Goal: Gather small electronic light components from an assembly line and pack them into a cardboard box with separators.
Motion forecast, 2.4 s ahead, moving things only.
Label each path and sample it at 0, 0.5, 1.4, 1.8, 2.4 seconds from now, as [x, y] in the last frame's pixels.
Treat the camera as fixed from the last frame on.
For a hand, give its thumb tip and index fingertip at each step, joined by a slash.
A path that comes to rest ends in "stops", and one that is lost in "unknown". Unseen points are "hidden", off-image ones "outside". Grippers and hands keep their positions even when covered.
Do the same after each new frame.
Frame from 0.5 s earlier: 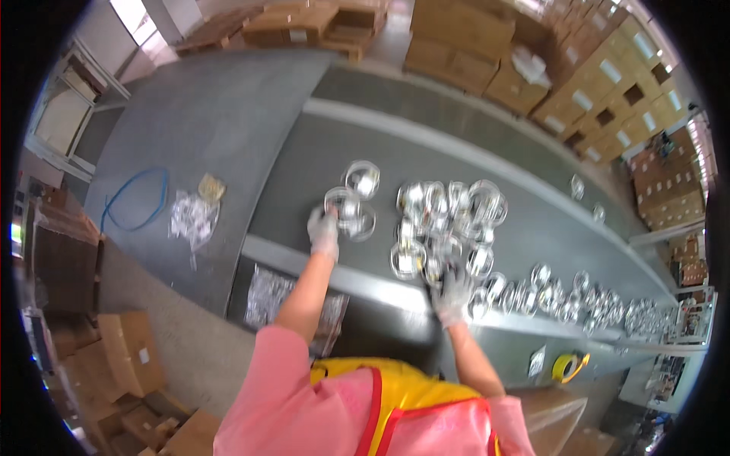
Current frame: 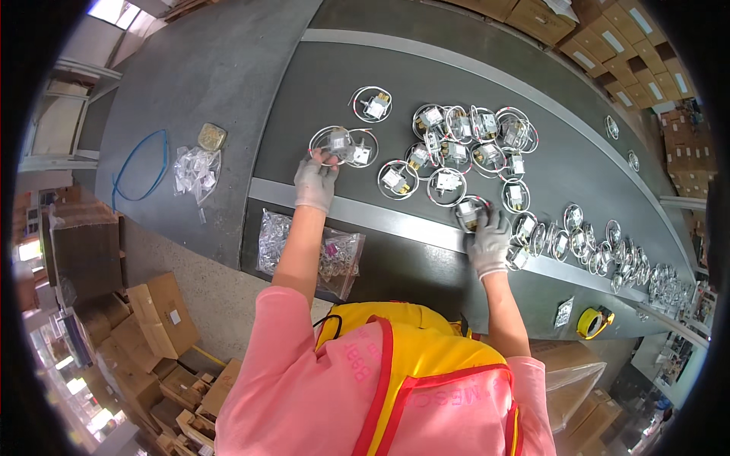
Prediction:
metal component with coiled wire: [332, 145] [319, 135] [362, 150] [358, 156] [352, 160]
metal component with coiled wire: [359, 149] [359, 149] [409, 160] [400, 160] [400, 160]
metal component with coiled wire: [397, 180] [397, 180] [397, 180] [434, 196] [424, 198]
metal component with coiled wire: [446, 186] [452, 181] [511, 157] [496, 169] [491, 150]
left hand: [318, 152]/[319, 149] [303, 141]/[308, 140] [393, 170]/[393, 158] [355, 151]/[344, 139] [442, 136]/[434, 115]
right hand: [475, 234]/[483, 215] [433, 198]/[432, 178] [502, 189]/[500, 171] [428, 226]/[427, 205] [472, 193]/[477, 176]

